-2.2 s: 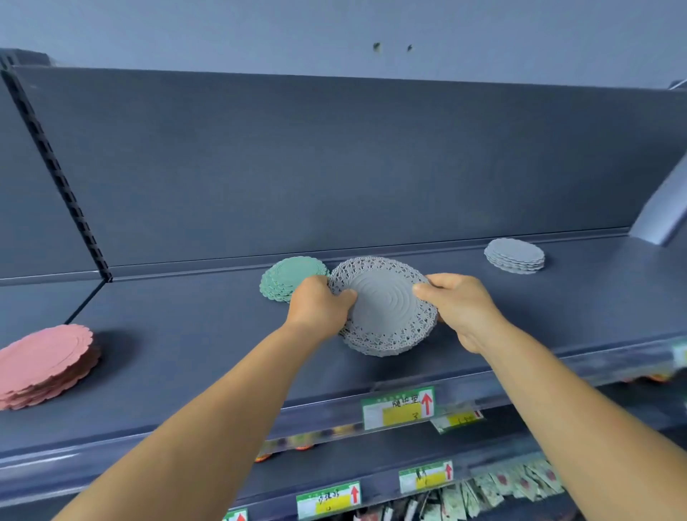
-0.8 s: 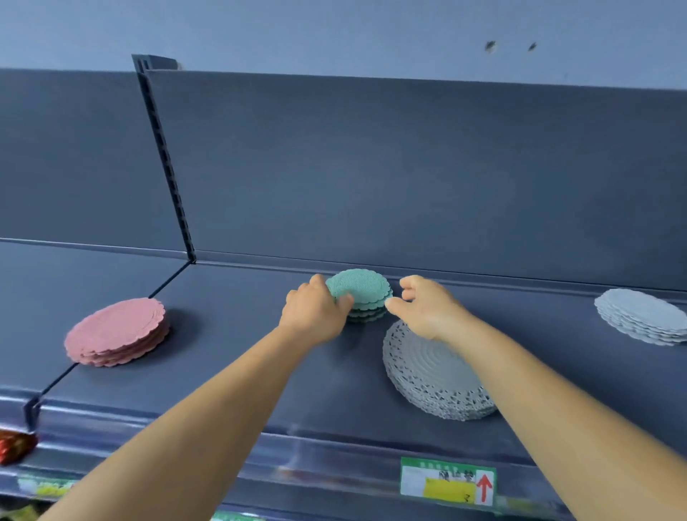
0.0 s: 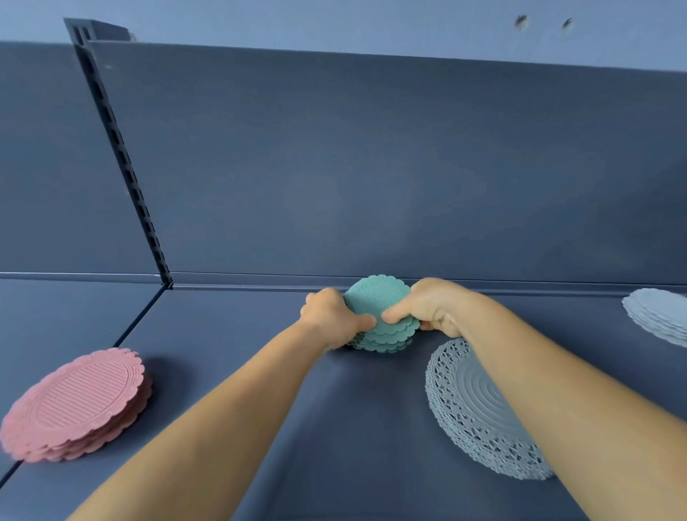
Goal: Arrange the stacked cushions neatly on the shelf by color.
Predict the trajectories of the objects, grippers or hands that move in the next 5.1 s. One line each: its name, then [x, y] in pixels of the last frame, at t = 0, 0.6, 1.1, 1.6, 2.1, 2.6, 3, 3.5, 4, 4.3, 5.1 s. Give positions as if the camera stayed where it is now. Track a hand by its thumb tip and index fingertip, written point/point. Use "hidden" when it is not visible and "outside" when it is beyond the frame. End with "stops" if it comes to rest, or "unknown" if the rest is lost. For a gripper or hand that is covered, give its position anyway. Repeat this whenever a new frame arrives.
stack of green scalloped coasters: [380, 313] [351, 311] [355, 312] [393, 290] [624, 318] outside outside outside outside outside outside
stack of small gray scalloped coasters: [660, 315] [660, 315] [660, 315] [660, 315] [660, 315] [660, 315] [660, 315] [660, 315] [660, 315] [660, 315] [683, 317]
left hand: [377, 319]/[350, 311] [346, 328]/[333, 290] [338, 324]/[331, 290] [362, 294]/[367, 258] [623, 311]/[620, 288] outside outside outside outside outside [670, 314]/[646, 306]
right hand: [379, 324]/[390, 314] [356, 327]/[358, 280] [367, 324]/[370, 277] [409, 300]/[408, 264] [682, 319]/[663, 298] outside outside outside outside outside outside

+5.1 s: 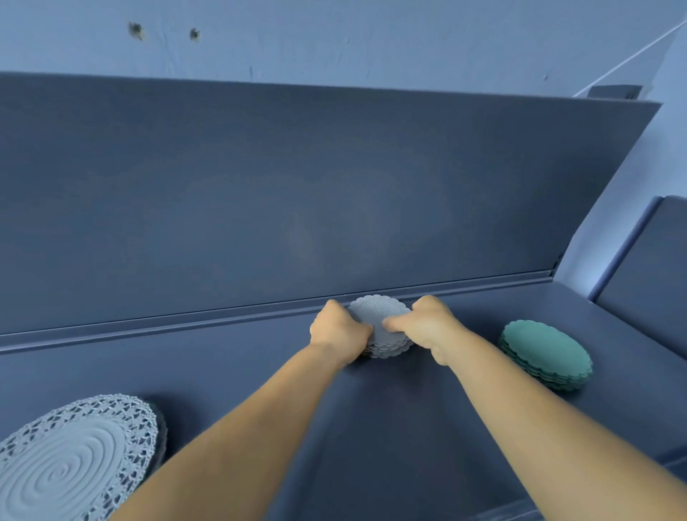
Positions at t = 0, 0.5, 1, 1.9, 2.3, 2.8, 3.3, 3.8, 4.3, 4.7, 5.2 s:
stack of small gray scalloped coasters: [380, 324] [376, 322] [389, 344] [407, 336] [455, 362] [453, 373] stops
left hand: [366, 324]/[351, 318] [366, 342]/[360, 323] [374, 360]/[373, 324] [385, 335]/[380, 310] [436, 360]/[428, 365] [425, 364]/[415, 368] [416, 359]/[400, 352] [206, 438]/[196, 412] unknown
right hand: [384, 323]/[404, 320] [379, 333]/[389, 292] [396, 360]/[398, 317] [434, 340]/[427, 310] [481, 356]/[480, 354] [485, 361]/[509, 383] [461, 356]/[473, 325] [241, 445]/[260, 387] outside unknown

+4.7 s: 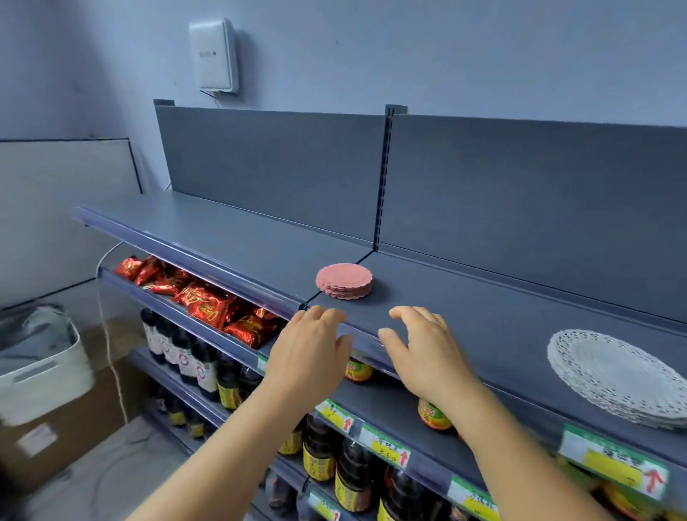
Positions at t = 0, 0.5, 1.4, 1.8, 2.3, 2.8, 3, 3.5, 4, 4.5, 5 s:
stack of pink scalloped coasters: [345, 280] [344, 282] [356, 290] [356, 281] [373, 282] [376, 284] [378, 284] [404, 281] [603, 346] outside outside
left hand: [350, 322]/[348, 298] [326, 269]/[315, 258] [340, 276]/[334, 262] [339, 273]/[343, 253] [354, 272]/[359, 253] [347, 275]/[358, 260] [349, 273]/[363, 256] [375, 265]/[387, 250] [579, 319]/[572, 300] outside outside
right hand: [384, 320]/[389, 301] [350, 273]/[362, 265] [337, 282]/[358, 281] [343, 277]/[359, 247] [366, 279]/[371, 253] [372, 282]/[377, 261] [372, 286]/[376, 261] [400, 281]/[410, 256] [624, 349]/[643, 332] outside outside

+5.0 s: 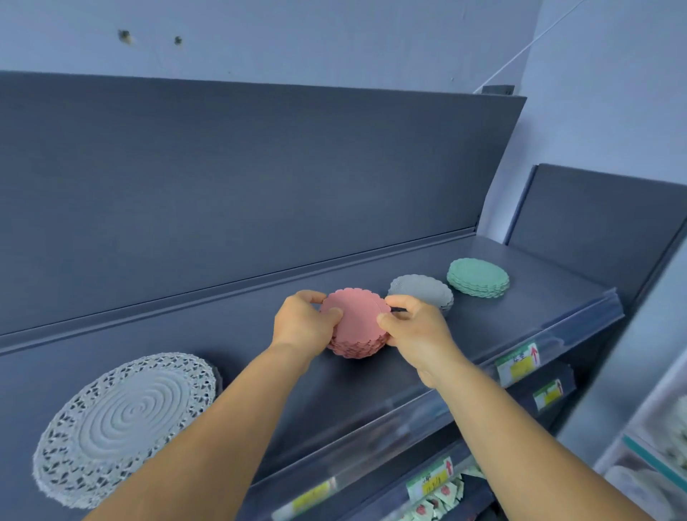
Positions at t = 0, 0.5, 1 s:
left hand: [336, 309]/[329, 297] [330, 313]/[334, 318] [359, 335]/[335, 327]
right hand: [378, 319]/[377, 301] [376, 312]/[377, 324] [360, 323]/[370, 319]

